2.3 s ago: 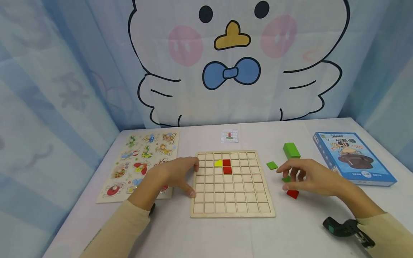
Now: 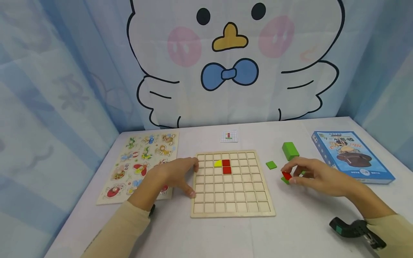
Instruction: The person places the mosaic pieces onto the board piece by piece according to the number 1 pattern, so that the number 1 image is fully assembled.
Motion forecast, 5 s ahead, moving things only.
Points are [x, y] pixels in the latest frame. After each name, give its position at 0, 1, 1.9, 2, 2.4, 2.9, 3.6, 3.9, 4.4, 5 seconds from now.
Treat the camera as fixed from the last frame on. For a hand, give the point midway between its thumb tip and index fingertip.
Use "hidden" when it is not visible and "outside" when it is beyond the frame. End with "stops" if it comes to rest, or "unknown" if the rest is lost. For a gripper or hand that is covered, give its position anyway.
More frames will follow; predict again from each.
red square tile: [286, 176] [269, 165] [251, 159] [249, 159] [244, 158] [237, 161] [227, 171] [226, 176] stops
right hand: [286, 176] [270, 166] [252, 160] [251, 160] [244, 159] [238, 162] [228, 173] [227, 176] [228, 177] [237, 171]

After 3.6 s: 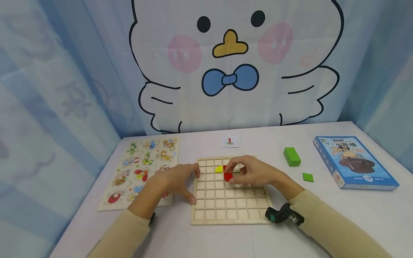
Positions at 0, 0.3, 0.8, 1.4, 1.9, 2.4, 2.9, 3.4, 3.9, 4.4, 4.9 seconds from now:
green square tile: [288, 186] [288, 186] [288, 186] [288, 186] [288, 186] [288, 186] [288, 186] [288, 186] [287, 186] [287, 187] [275, 173]
right hand: [229, 178] [227, 182] [228, 183] [238, 176] [255, 173] [269, 174] [278, 177] [283, 181] [286, 185] [284, 183] [276, 173]

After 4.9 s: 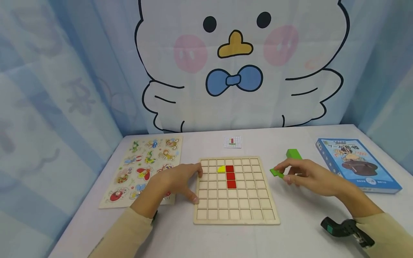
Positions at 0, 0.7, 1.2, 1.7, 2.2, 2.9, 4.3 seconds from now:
green square tile: [280, 174] [257, 166] [246, 168] [233, 174] [226, 184] [221, 190] [223, 193]
right hand: [280, 174] [258, 166] [247, 169] [234, 174] [224, 184] [220, 190] [236, 184]

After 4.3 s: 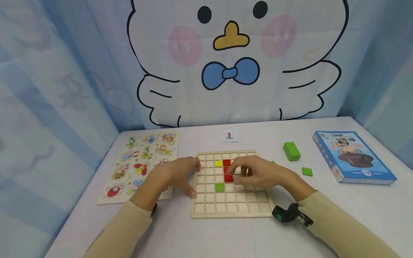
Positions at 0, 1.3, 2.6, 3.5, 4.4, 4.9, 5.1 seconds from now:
green square tile: [273, 163] [273, 163] [274, 168] [275, 164] [264, 159] [253, 163] [249, 163]
right hand: [232, 178] [262, 166] [274, 167] [275, 165] [265, 160] [256, 163] [251, 165]

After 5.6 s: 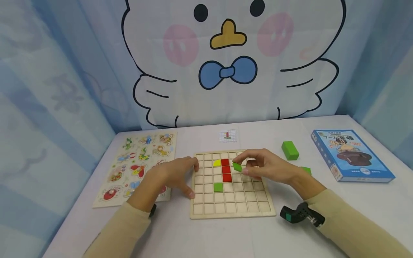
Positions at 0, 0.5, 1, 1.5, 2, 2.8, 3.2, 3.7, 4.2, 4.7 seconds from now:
green square tile: [237, 167] [230, 178] [229, 187] stops
right hand: [240, 167] [232, 177] [231, 185] [231, 186] [229, 185] [248, 175] [266, 169] [287, 164] [295, 164] [299, 168]

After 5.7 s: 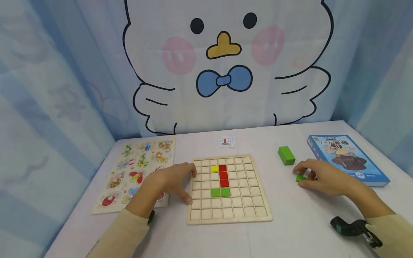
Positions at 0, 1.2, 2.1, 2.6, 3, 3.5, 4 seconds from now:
green square tile: [301, 178] [278, 168] [260, 165] [246, 170] [243, 174] [238, 181] [236, 187]
right hand: [296, 178] [278, 169] [261, 166] [247, 170] [245, 174] [238, 182] [234, 186]

